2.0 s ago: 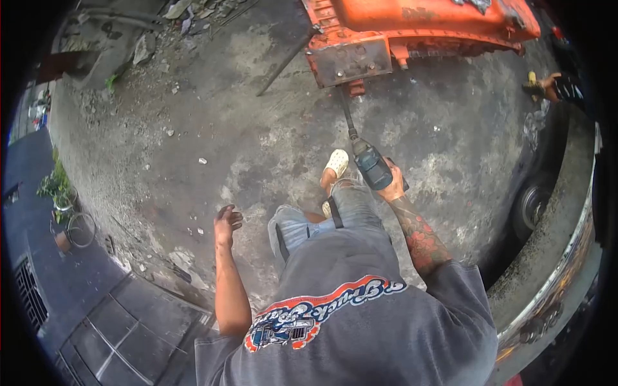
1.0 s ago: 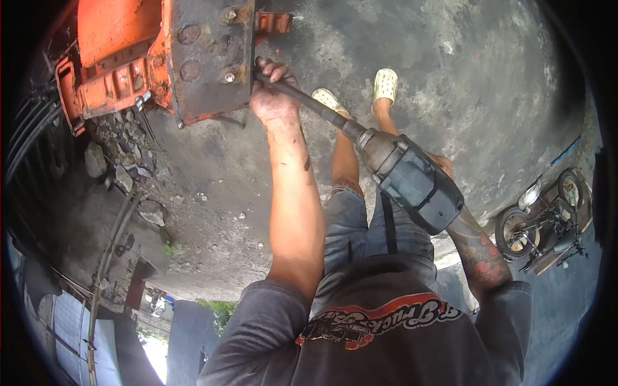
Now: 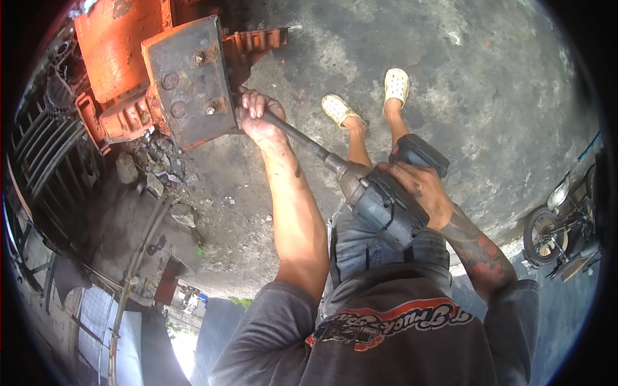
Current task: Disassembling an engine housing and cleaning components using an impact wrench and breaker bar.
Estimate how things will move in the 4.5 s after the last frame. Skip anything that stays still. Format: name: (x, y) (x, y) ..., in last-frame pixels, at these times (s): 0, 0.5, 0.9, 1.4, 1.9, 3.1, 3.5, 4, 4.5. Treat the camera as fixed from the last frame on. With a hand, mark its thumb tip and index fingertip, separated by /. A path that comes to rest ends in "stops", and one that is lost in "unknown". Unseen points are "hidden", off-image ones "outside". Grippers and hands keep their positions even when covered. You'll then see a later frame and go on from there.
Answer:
cordless impact wrench: (386, 203) (433, 221) (439, 227) (372, 179) (388, 152) (403, 173) (491, 205) (427, 204) (320, 160)
long socket extension bar: (294, 134) (345, 126) (348, 133) (281, 106) (276, 89) (290, 103) (388, 101) (239, 126) (195, 101)
left hand: (239, 97)/(240, 92) (291, 87)/(303, 80) (274, 89)/(295, 81) (236, 75)/(236, 70) (232, 76)/(237, 70) (227, 74)/(236, 76) (294, 71)/(312, 52) (183, 114)/(182, 98) (183, 95)/(180, 85)
right hand: (391, 200)/(383, 170) (437, 214)/(434, 189) (442, 217)/(439, 192) (377, 183)/(369, 145) (357, 178)/(356, 159) (405, 168)/(394, 139) (479, 201)/(477, 185) (406, 211)/(404, 192) (306, 198)/(300, 165)

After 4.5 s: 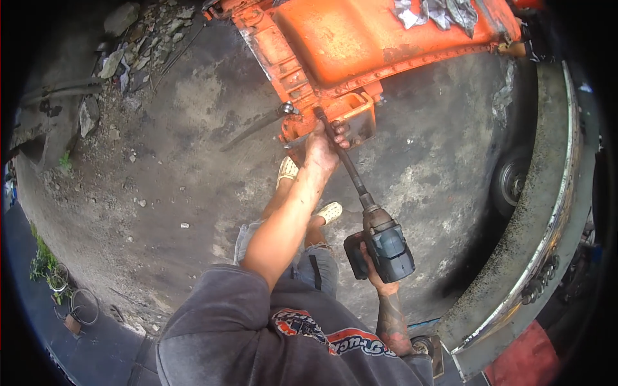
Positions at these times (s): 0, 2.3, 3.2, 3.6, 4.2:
cordless impact wrench: (385, 246) (365, 272) (338, 240) (335, 235) (370, 244)
long socket extension bar: (344, 157) (336, 190) (312, 168) (308, 159) (325, 158)
left hand: (317, 121)/(334, 126) (310, 140)/(328, 150) (296, 114)/(308, 130) (294, 109)/(308, 121) (299, 125)/(322, 132)
right hand: (358, 251)/(366, 239) (351, 277)/(356, 268) (323, 247)/(330, 233) (325, 241)/(333, 230) (344, 248)/(350, 239)

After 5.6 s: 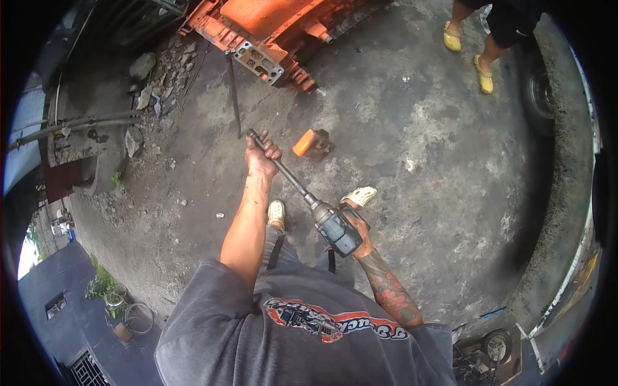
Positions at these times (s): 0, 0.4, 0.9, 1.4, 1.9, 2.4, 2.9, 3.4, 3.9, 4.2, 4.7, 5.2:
cordless impact wrench: (337, 229) (296, 281) (307, 329) (347, 310) (393, 235) (360, 209) (294, 157) (234, 108) (248, 16) outside outside outside
long socket extension bar: (283, 169) (228, 251) (248, 329) (241, 319) (277, 315) (234, 293) (232, 287) (184, 234) (128, 163) (124, 144) (125, 77) (154, 19)
left hand: (247, 136)/(266, 133) (192, 231)/(197, 228) (213, 325)/(216, 320) (216, 335)/(218, 332) (278, 314)/(277, 312) (235, 293)/(233, 289) (225, 275)/(226, 273) (183, 227)/(186, 227) (130, 157)/(131, 156) (128, 136)/(130, 138) (130, 72)/(133, 70) (156, 18)/(162, 14)
right hand: (329, 233)/(332, 214) (299, 287)/(289, 270) (315, 336)/(299, 327) (352, 318)/(343, 312) (388, 248)/(395, 234) (323, 203)/(330, 191) (298, 171)/(307, 163) (235, 120)/(245, 104) (245, 26)/(258, 12) outside outside (188, 52)/(201, 46)

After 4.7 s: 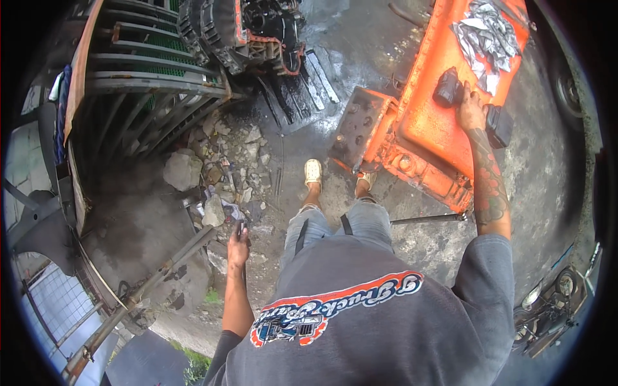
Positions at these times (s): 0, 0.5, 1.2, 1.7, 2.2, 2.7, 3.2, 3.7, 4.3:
long socket extension bar: (240, 241) (264, 145) (243, 200) (236, 244) (278, 301) (304, 355) outside outside outside
steel breaker bar: (428, 219) (428, 219) (422, 218) (416, 223) (390, 228) (366, 261) (317, 328) (298, 354) (304, 362)
left hand: (246, 232)/(241, 224) (272, 145)/(276, 132) (250, 201)/(246, 187) (244, 245)/(237, 235) (280, 300)/(275, 296) (301, 355)/(298, 352) outside outside outside
right hand: (462, 107)/(468, 82) (415, 221)/(436, 215) (456, 204)/(471, 206) (451, 215)/(457, 214) (411, 210)/(407, 206) (356, 265)/(352, 259) (290, 358)/(298, 351) (299, 385)/(303, 380) outside/(298, 385)

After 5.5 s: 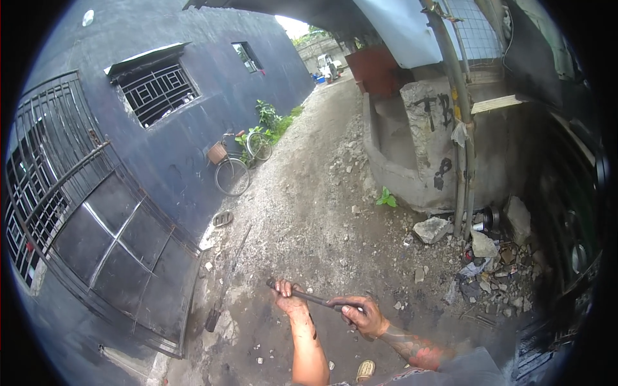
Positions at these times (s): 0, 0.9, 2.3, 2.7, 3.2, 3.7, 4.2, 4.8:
long socket extension bar: (307, 296) (319, 295) (301, 252) (263, 263) (254, 265) (347, 249) (392, 250) (466, 358)
steel breaker bar: (348, 315) (350, 331) (281, 301) (265, 306) (232, 289) (324, 183) (436, 183) (496, 326)
long galvanized steel pipe: hidden hidden hidden hidden hidden (266, 203) (264, 147) (383, 299)
left hand: (266, 285)/(276, 288) (288, 267)/(299, 262) (315, 300)/(317, 291) (277, 303)/(277, 305) (234, 278)/(236, 283) (276, 226)/(274, 189) (172, 187)/(164, 180) (307, 291)/(298, 286)
right hand: (343, 311)/(330, 305) (339, 338)/(337, 328) (258, 307)/(262, 285) (255, 306)/(242, 272) (288, 277)/(296, 261) (318, 288)/(323, 288) (358, 275)/(351, 277) (457, 348)/(450, 355)

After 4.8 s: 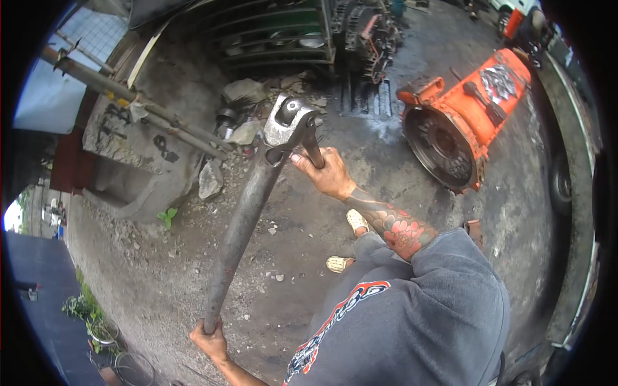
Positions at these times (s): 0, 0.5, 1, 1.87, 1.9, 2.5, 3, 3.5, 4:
long socket extension bar: (313, 150) (431, 105) (428, 78) (432, 90) stops
steel breaker bar: (292, 116) (425, 80) (425, 54) (430, 62) (429, 62) (419, 58) stops
long galvanized steel pipe: (237, 241) (348, 159) (374, 114) (369, 108) (369, 109) (375, 119) (372, 114) (364, 93) (368, 111)
left hand: (215, 321)/(209, 329) (306, 216)/(295, 221) (357, 143)/(348, 146) (343, 124)/(338, 125) (344, 125)/(338, 125) (356, 139)/(349, 142) (349, 136)/(344, 134) (333, 110)/(330, 105) (340, 129)/(336, 124)
right hand: (295, 159)/(306, 169) (418, 111)/(426, 127) (423, 84)/(423, 95) (424, 99)/(427, 105) (425, 99)/(428, 104) (432, 102)/(436, 105) (427, 101)/(431, 102) stops

